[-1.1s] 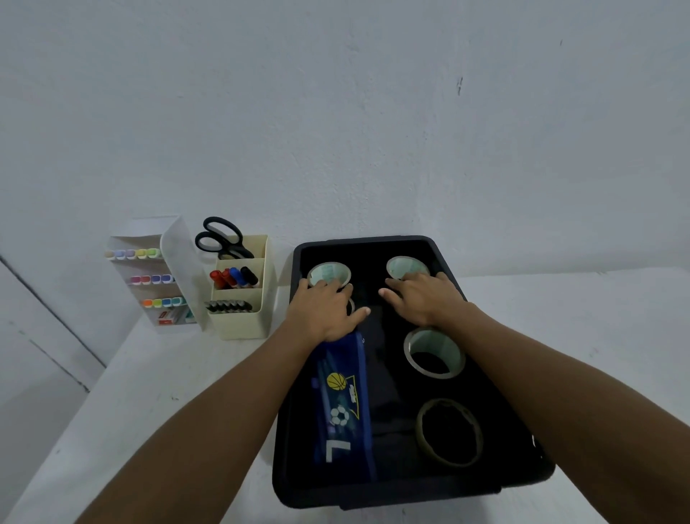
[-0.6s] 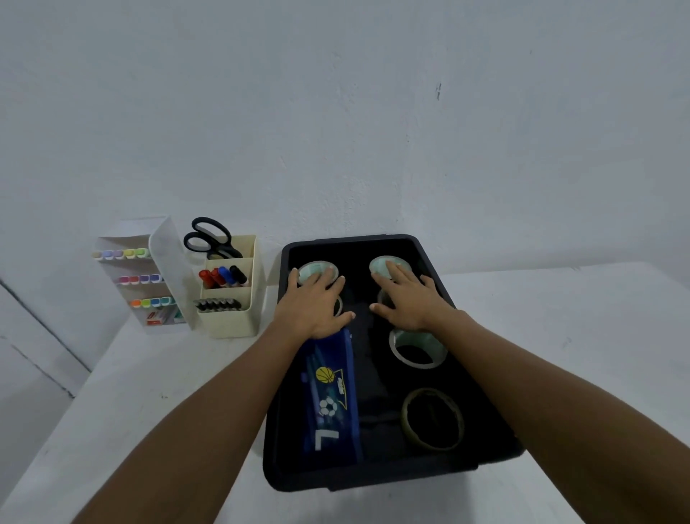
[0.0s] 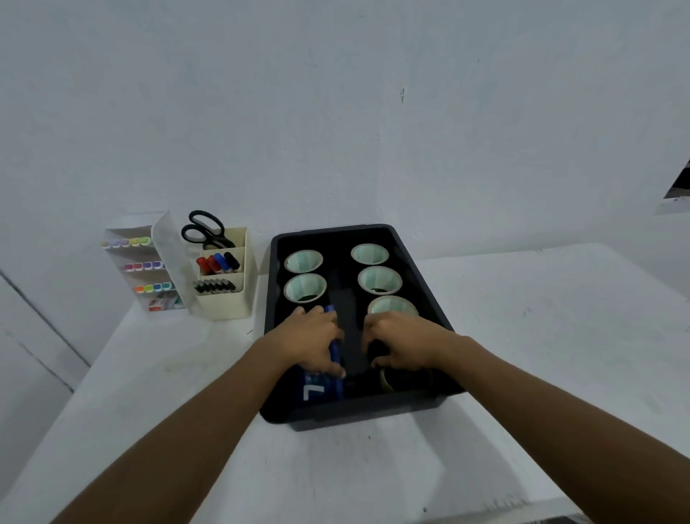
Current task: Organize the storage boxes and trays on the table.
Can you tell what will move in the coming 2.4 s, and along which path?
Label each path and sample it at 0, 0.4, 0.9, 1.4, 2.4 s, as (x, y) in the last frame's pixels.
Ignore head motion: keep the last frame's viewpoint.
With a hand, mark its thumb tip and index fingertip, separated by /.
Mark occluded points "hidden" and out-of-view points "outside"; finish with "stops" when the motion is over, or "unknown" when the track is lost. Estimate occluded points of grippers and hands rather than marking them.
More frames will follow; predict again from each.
left hand: (347, 371)/(341, 338) (327, 389)/(340, 350) (329, 365)/(312, 366) (304, 400)/(287, 404) (257, 343)/(255, 319)
right hand: (372, 363)/(364, 348) (395, 379)/(378, 378) (357, 371)/(372, 381) (332, 410)/(357, 399) (426, 338)/(414, 303)

